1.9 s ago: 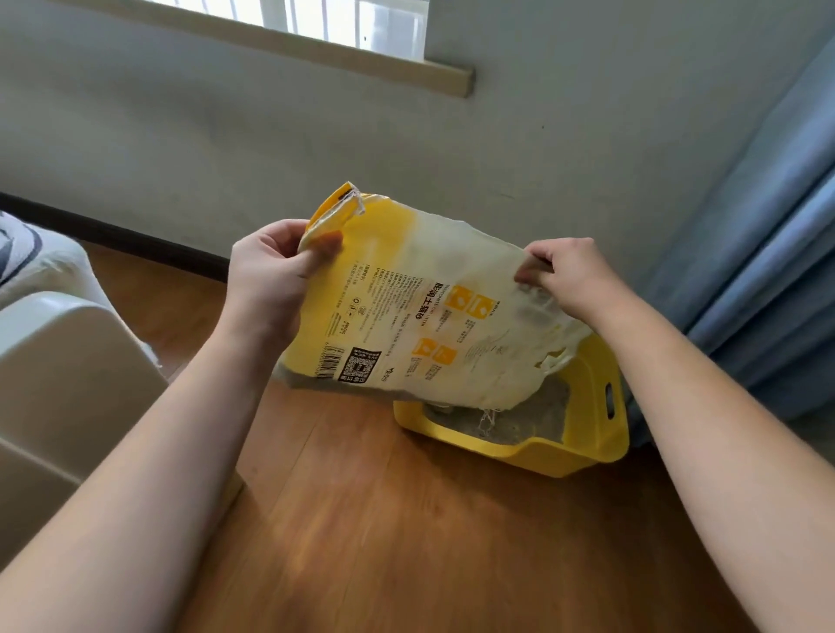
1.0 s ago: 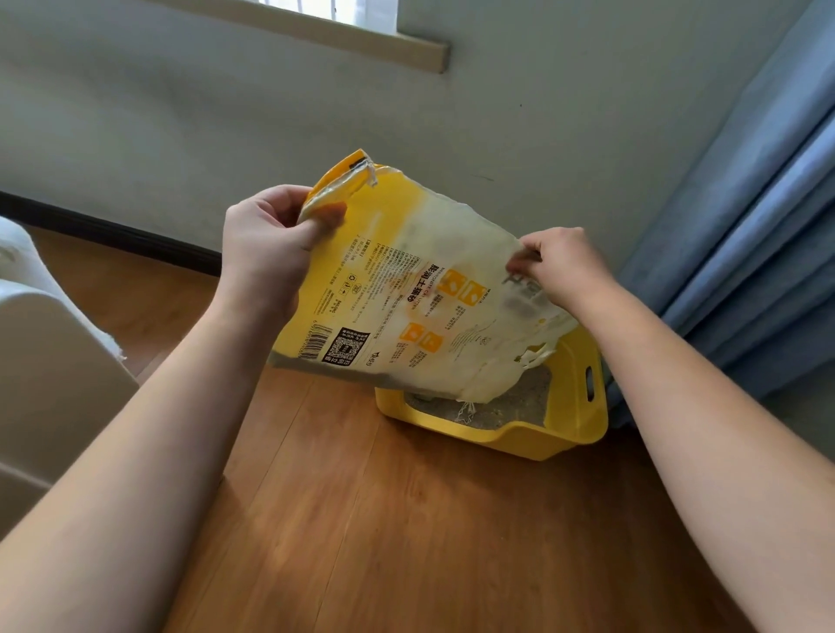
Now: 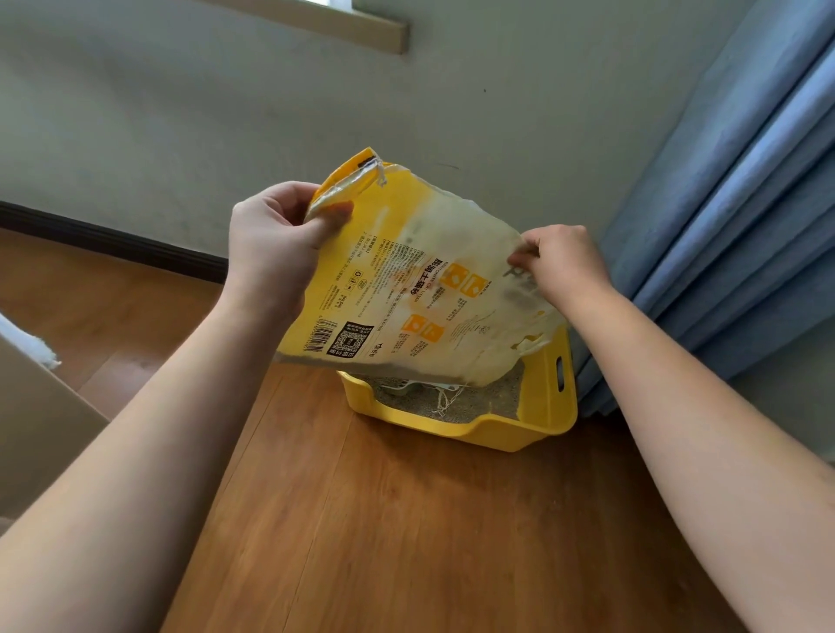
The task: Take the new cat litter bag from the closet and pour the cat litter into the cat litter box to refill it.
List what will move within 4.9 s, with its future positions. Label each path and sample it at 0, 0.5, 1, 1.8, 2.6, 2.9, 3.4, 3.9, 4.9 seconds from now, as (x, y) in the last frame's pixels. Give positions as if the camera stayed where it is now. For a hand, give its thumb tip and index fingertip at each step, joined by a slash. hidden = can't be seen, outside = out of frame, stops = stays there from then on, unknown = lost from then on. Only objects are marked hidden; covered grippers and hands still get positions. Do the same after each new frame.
yellow and white cat litter bag: (417, 287) (435, 289) (455, 286) (454, 288) (412, 282) (415, 279) (409, 276) (414, 291) (401, 316)
left hand: (351, 204)/(345, 199) (370, 202)/(367, 198) (389, 211)/(384, 209) (387, 218)/(385, 214) (347, 197)/(343, 196) (350, 197)/(344, 198) (338, 188)/(332, 193) (321, 206)/(315, 208) (256, 273)/(271, 260)
right hand: (513, 254)/(510, 263) (531, 259)/(524, 271) (548, 259)/(540, 270) (545, 251)/(535, 266) (508, 250)/(504, 264) (503, 243)/(500, 255) (495, 241)/(491, 251) (509, 254)/(512, 273) (455, 226)/(450, 230)

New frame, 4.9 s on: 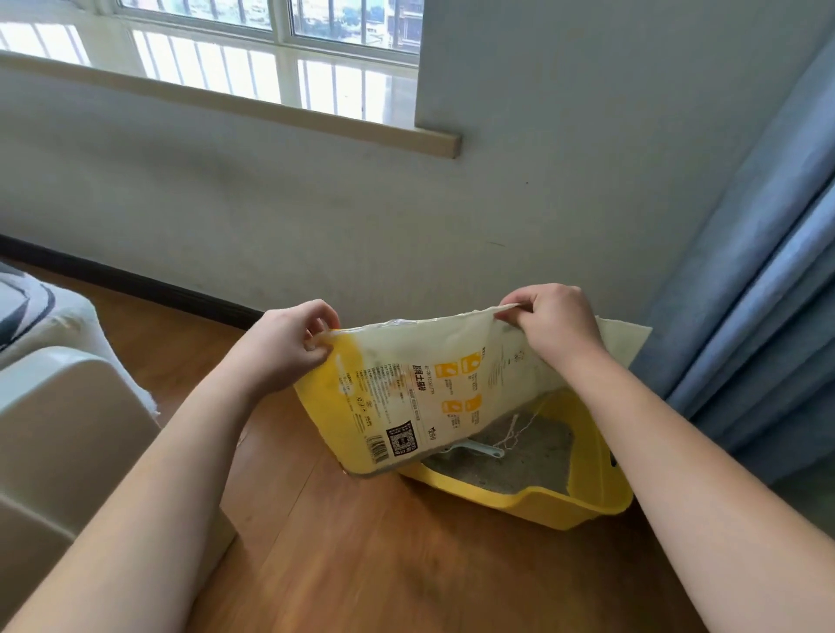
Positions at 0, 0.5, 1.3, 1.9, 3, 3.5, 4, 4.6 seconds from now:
yellow and white cat litter bag: (450, 385) (435, 388) (390, 356) (389, 357) (413, 333) (435, 327) (466, 49) hidden
left hand: (326, 343)/(340, 332) (435, 334)/(428, 319) (384, 297)/(373, 318) (376, 281)/(382, 283) (351, 286)/(349, 308) (377, 313)/(376, 321) (360, 63)/(351, 89) unknown
right hand: (500, 304)/(496, 307) (453, 299)/(451, 302) (559, 310)/(596, 247) (561, 311)/(560, 322) (569, 238)/(570, 252) (562, 255)/(564, 269) outside unknown

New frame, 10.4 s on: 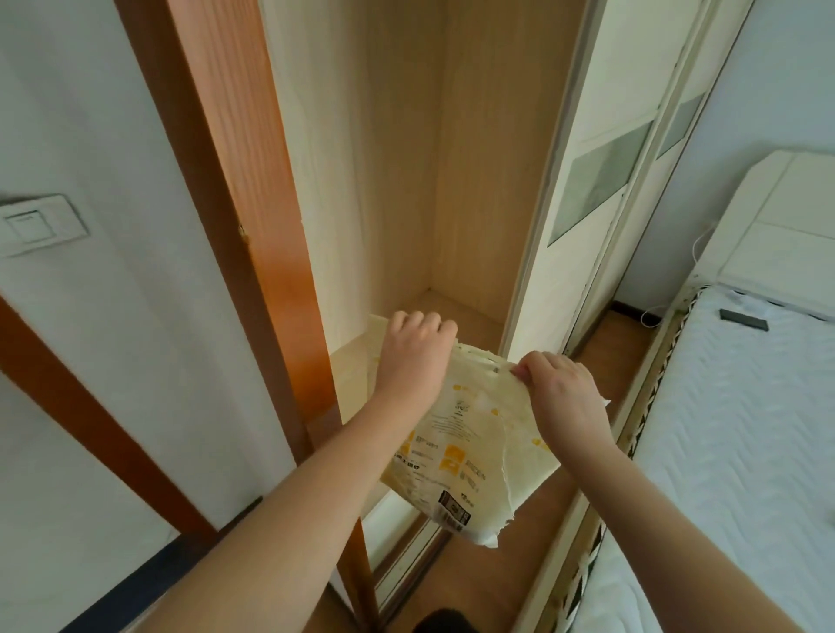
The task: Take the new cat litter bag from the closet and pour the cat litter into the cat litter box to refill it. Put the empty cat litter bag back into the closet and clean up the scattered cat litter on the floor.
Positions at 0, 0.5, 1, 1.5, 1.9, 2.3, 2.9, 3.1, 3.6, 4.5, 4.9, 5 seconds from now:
yellow and white cat litter bag: (463, 437) (465, 434) (427, 396) (407, 369) (405, 358) (406, 339) (412, 331) stops
left hand: (432, 346)/(442, 350) (430, 334)/(441, 338) (415, 290)/(420, 292) (395, 282)/(400, 270) (407, 287)/(406, 262) (402, 288)/(396, 270) (411, 301)/(400, 290) (425, 314)/(413, 304) (448, 379)/(443, 360) (685, 573)/(658, 504) outside outside
right hand: (521, 367)/(522, 381) (497, 336)/(505, 354) (459, 320)/(467, 318) (438, 278)/(436, 284) (433, 282)/(434, 269) (426, 288)/(426, 270) (435, 306)/(435, 302) (449, 320)/(450, 320) (468, 382)/(463, 366) (715, 588)/(706, 557) outside outside

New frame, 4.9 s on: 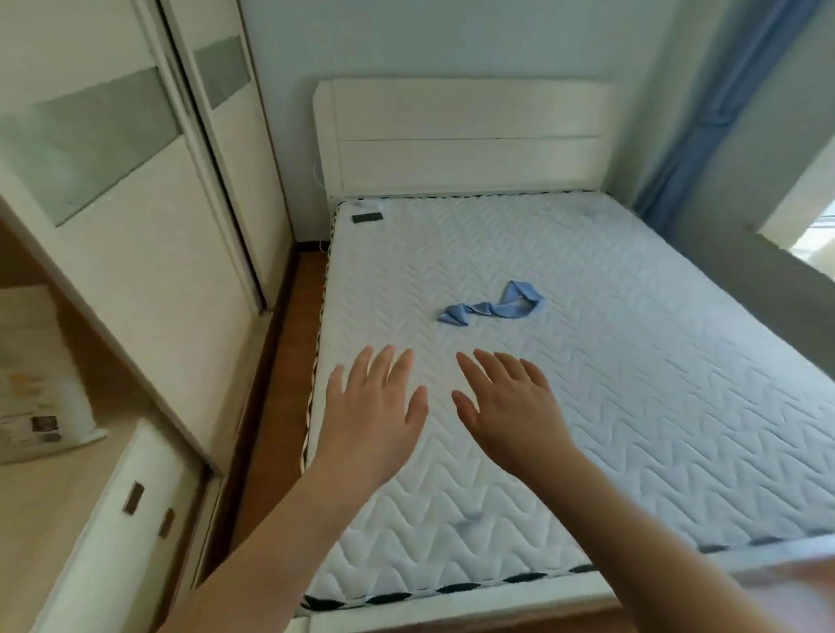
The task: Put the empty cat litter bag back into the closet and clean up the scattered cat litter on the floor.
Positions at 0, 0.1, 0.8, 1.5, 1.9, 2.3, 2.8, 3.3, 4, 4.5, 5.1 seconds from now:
left hand: (425, 382)/(410, 340) (499, 380)/(484, 337) outside outside unknown
right hand: (455, 387)/(461, 351) (516, 385)/(526, 343) outside unknown

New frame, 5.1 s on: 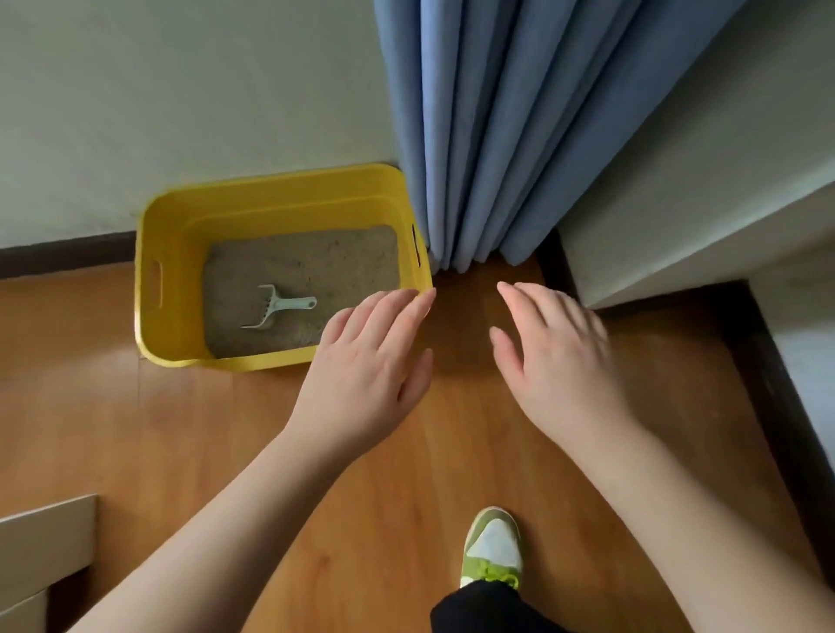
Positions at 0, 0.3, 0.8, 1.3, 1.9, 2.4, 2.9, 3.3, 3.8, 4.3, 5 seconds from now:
left hand: (426, 349)/(424, 294) (431, 377)/(431, 349) (416, 363)/(423, 356) (388, 366)/(412, 367) (412, 374)/(440, 382) (417, 378)/(445, 386) (405, 369)/(433, 370) (408, 368)/(433, 371) (403, 373)/(431, 376) (420, 372)/(438, 372) (398, 373)/(422, 371)
right hand: (500, 331)/(508, 289) (475, 341)/(478, 310) (457, 369)/(459, 350) (453, 359)/(455, 355) (438, 389)/(438, 389) (485, 371)/(487, 358) (469, 358)/(469, 356) (478, 357)/(477, 351) (474, 355)/(472, 357) (435, 371)/(431, 369) (447, 359)/(447, 360)

